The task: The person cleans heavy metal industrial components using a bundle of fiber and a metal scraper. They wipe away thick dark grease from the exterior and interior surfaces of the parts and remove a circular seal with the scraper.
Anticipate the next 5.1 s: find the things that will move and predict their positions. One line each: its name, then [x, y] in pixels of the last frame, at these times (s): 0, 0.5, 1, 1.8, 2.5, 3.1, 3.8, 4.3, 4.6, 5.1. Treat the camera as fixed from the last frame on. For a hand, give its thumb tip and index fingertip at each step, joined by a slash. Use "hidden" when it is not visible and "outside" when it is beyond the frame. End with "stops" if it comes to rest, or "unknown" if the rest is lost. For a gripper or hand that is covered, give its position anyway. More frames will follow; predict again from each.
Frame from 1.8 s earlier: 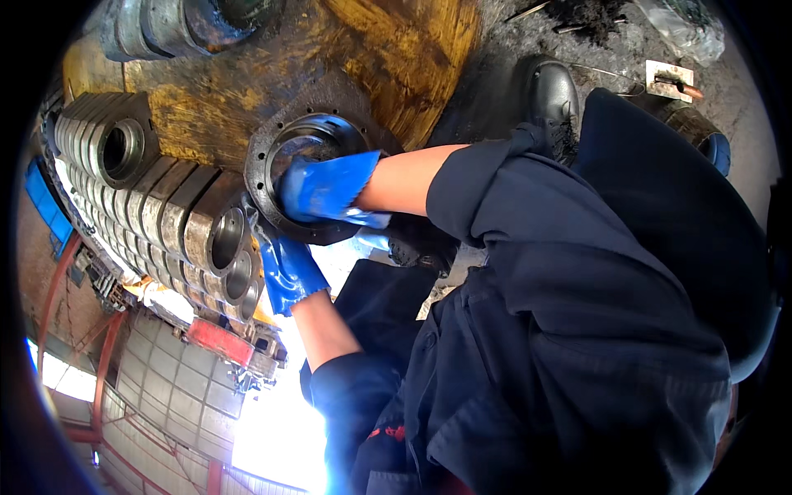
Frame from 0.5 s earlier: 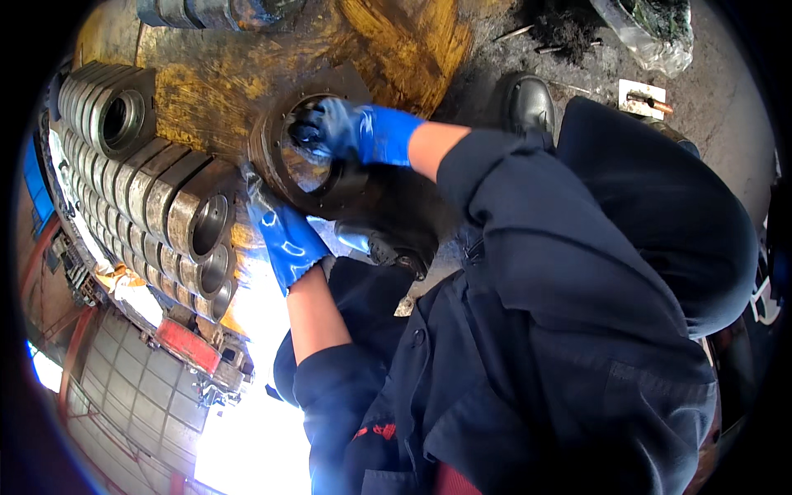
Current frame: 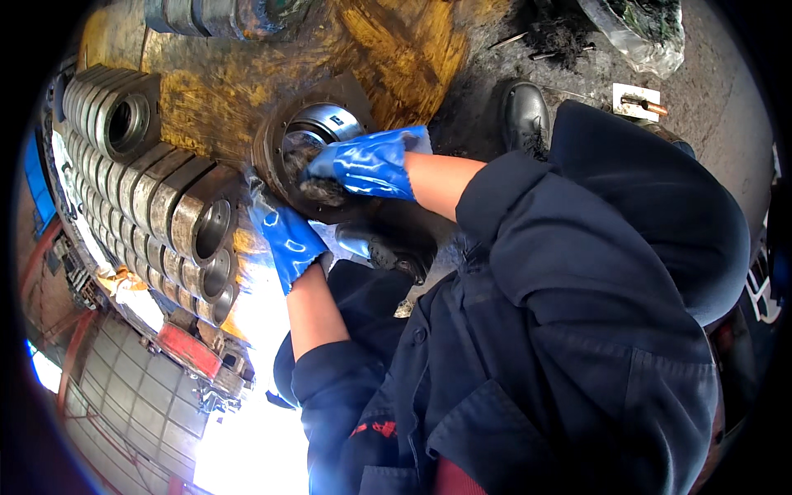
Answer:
heavy round steel bearing housing: [314, 148] [321, 143] [304, 146] [288, 182] [295, 164] [310, 154] [315, 146] [314, 175] [329, 162] [306, 168]
greasy gray fiber bundle: [312, 179] [299, 166] [316, 151] [344, 128] [332, 163] [318, 152] [339, 121] [359, 96] [353, 70] [343, 162]
left hand: [275, 171]/[280, 155] [278, 167]/[275, 151] [274, 176]/[267, 160] [260, 182]/[263, 169] [280, 179]/[259, 170] [271, 169]/[255, 159] [243, 170]/[254, 161] [260, 174]/[276, 157] [291, 133]/[290, 148] [279, 195]/[300, 162]
right hand: [317, 183]/[306, 182] [299, 147]/[297, 146] [311, 158]/[314, 153] [360, 113]/[360, 124] [331, 164]/[331, 150] [330, 132]/[319, 143] [296, 194]/[295, 190] [385, 92]/[368, 76] [373, 74]/[352, 44] [365, 196]/[317, 199]

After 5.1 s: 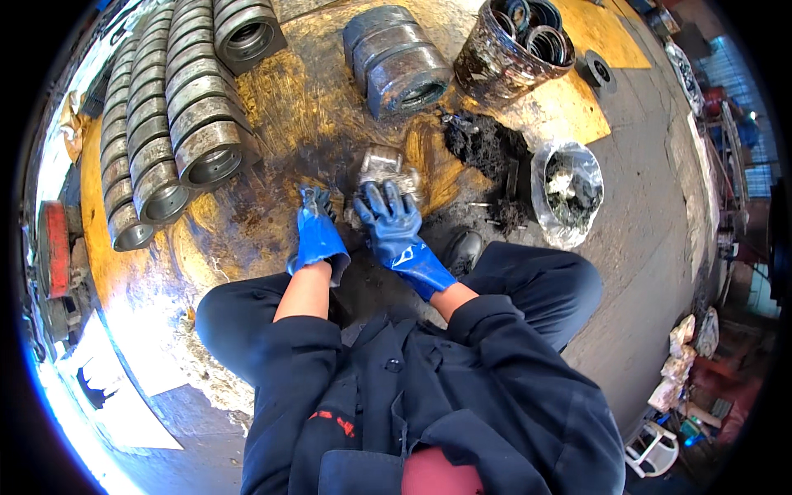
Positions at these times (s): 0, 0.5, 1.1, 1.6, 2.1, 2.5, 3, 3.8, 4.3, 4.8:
heavy round steel bearing housing: [379, 173] [371, 185] [379, 200] [379, 184] [383, 186] [385, 184] [377, 245] [377, 245] [366, 197] [377, 176]
greasy gray fiber bundle: [384, 192] [373, 140] [381, 172] [378, 153] [362, 139] [358, 201] [336, 148] [386, 194] [360, 182] [367, 145]
left hand: [311, 185]/[327, 184] [337, 190]/[342, 188] [341, 182]/[349, 184] [337, 193]/[340, 187] [335, 185]/[340, 184] [324, 167]/[332, 166] [332, 140]/[343, 128] [350, 155]/[354, 148] [317, 182]/[326, 185] [339, 184]/[335, 181]
right hand: [371, 223]/[355, 198] [366, 139]/[379, 133] [379, 200]/[367, 172] [382, 156]/[382, 152] [369, 148]/[368, 135] [366, 214]/[358, 195] [344, 169]/[346, 141] [398, 166]/[380, 159] [360, 206]/[351, 176] [371, 149]/[377, 139]

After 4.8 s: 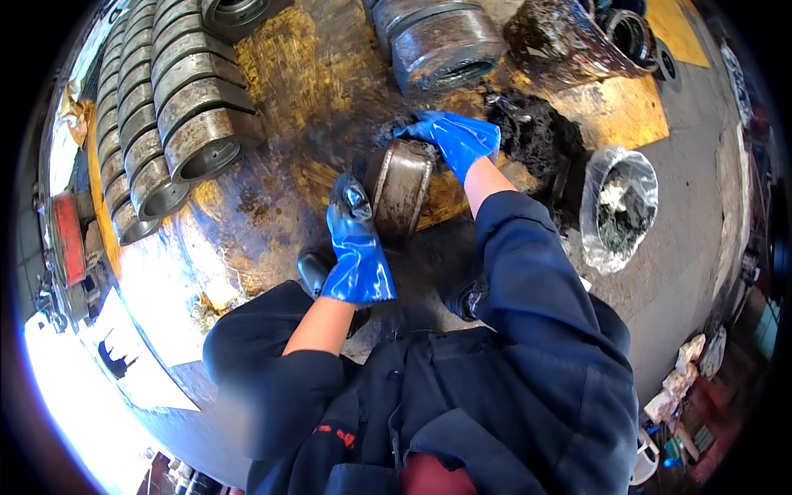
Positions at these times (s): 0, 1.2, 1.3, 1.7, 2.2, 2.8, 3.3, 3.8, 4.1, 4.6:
heavy round steel bearing housing: [398, 188] [387, 217] stops
greasy gray fiber bundle: [391, 129] [380, 243] [378, 244] [386, 202] [396, 148] [359, 218] [380, 205] [408, 189] [412, 183] [358, 142]
left hand: [353, 187]/[349, 178] [247, 233]/[260, 217] [245, 242]/[256, 227] [245, 242]/[257, 224] [246, 212]/[258, 193] [234, 220]/[243, 201] [222, 218]/[231, 194] [249, 166]/[252, 133] [383, 193]/[388, 149] [325, 132]/[326, 125]
right hand: [396, 136]/[405, 120] [381, 272]/[366, 272] [377, 274]/[361, 274] [354, 257]/[341, 253] [384, 152]/[373, 140] [363, 224]/[350, 224] [355, 253]/[353, 249] [418, 153]/[381, 142] [466, 137]/[419, 127] [394, 173]/[419, 119]

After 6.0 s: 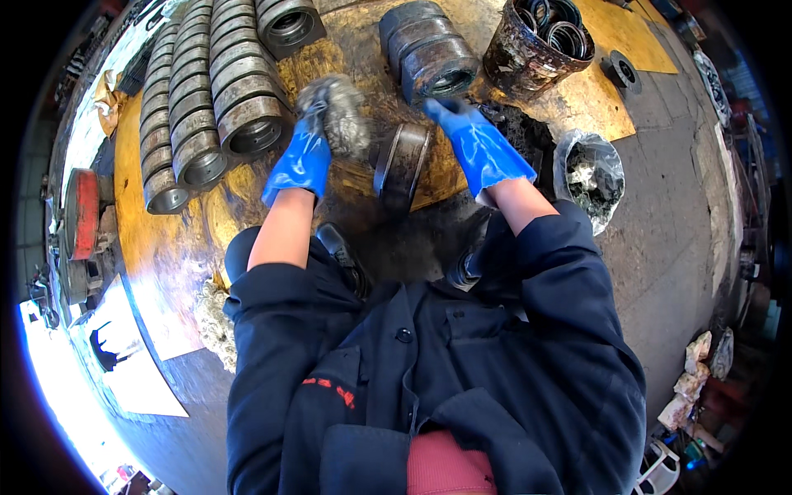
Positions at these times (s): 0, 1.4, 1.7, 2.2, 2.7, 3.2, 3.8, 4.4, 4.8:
heavy round steel bearing housing: [401, 166] [439, 176] [434, 172] [432, 166] [434, 159] [440, 170] [434, 165] [440, 168] [440, 171]
greasy gray fiber bundle: [337, 114] [438, 146] [415, 148] [383, 199] [395, 186] [427, 149] [401, 186] [414, 151] [406, 198]
left hand: [349, 91]/[354, 91] [434, 125]/[442, 123] [407, 129]/[416, 128] [384, 189]/[388, 185] [390, 185]/[388, 169] [417, 149]/[425, 132] [404, 176]/[401, 176] [409, 159]/[415, 158] [409, 187]/[420, 186]
right hand: [430, 103]/[441, 101] [475, 175]/[460, 179] [475, 178]/[463, 184] [469, 170]/[461, 177] [458, 163]/[445, 169] [468, 172]/[459, 177] [467, 168]/[458, 174] [465, 172]/[456, 177] [472, 175]/[461, 182]

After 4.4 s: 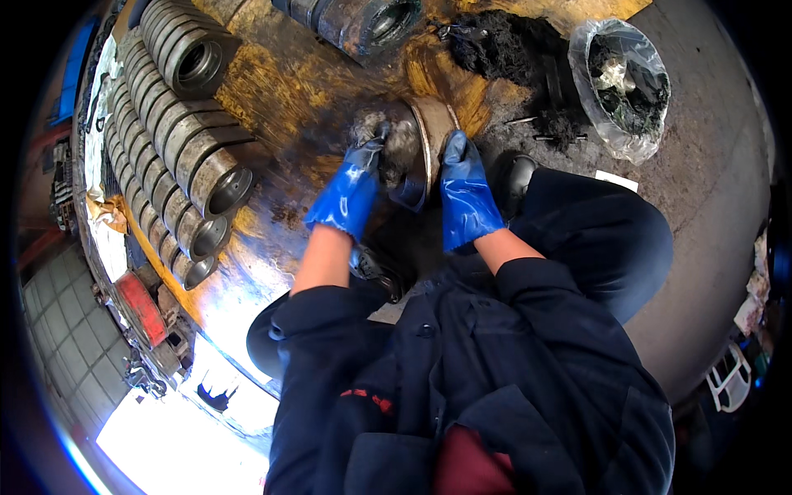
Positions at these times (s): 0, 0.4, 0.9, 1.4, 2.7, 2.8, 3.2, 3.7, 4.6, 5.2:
heavy round steel bearing housing: [418, 148] [417, 152] [421, 148] [414, 149] [357, 191] [357, 191] [363, 187] [360, 176] [330, 135] [276, 118]
greasy gray fiber bundle: [381, 136] [402, 194] [366, 88] [378, 121] [224, 224] [229, 231] [264, 258] stops
left hand: [380, 149]/[388, 141] [394, 182]/[408, 174] [332, 91]/[342, 81] [355, 123]/[357, 110] [213, 248]/[205, 236] [212, 257]/[203, 246] [194, 265]/[193, 262] [323, 169]/[320, 169] [325, 113]/[326, 123] [263, 98]/[263, 108]
right hand: [453, 134]/[448, 139] [464, 135]/[456, 142] [469, 132]/[462, 141] [469, 141]/[461, 150] [376, 147]/[393, 148] [373, 149]/[391, 149] [377, 139]/[398, 139] [380, 137]/[379, 150] [362, 115]/[355, 134] [288, 110]/[282, 119]

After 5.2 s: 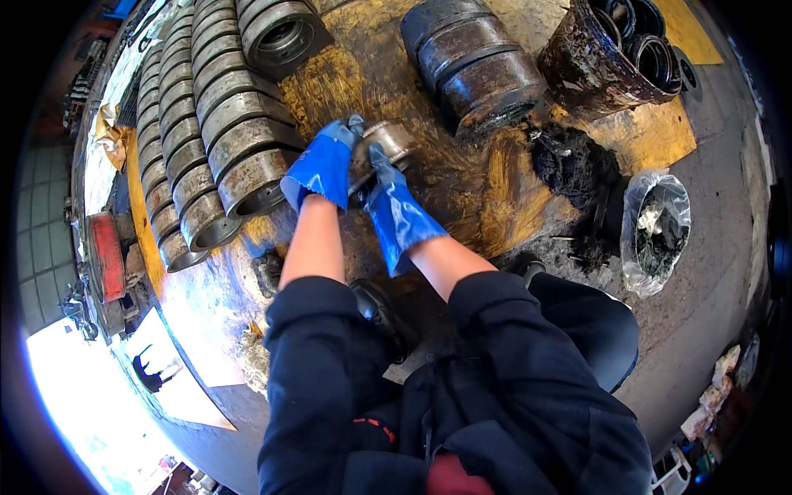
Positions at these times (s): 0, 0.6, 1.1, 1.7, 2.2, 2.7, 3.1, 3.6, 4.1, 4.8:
heavy round steel bearing housing: [381, 153] [363, 167] [362, 156] [318, 85] [293, 48] [299, 54] stops
left hand: [360, 119]/[348, 126] [370, 219]/[370, 203] [350, 190]/[359, 184] [329, 127]/[329, 116] [308, 85]/[305, 76] [307, 81]/[318, 84] [330, 148]/[339, 155] [378, 171]/[375, 156] [402, 184]/[389, 173] [425, 2]/[411, 6]
right hand: [378, 144]/[362, 148] [417, 156]/[426, 152] [426, 146]/[415, 145] [372, 84]/[365, 85] [325, 68]/[334, 57] [383, 177]/[384, 180] [393, 287]/[400, 276] [427, 298]/[437, 273] [500, 194]/[502, 185] [484, 60]/[509, 41]

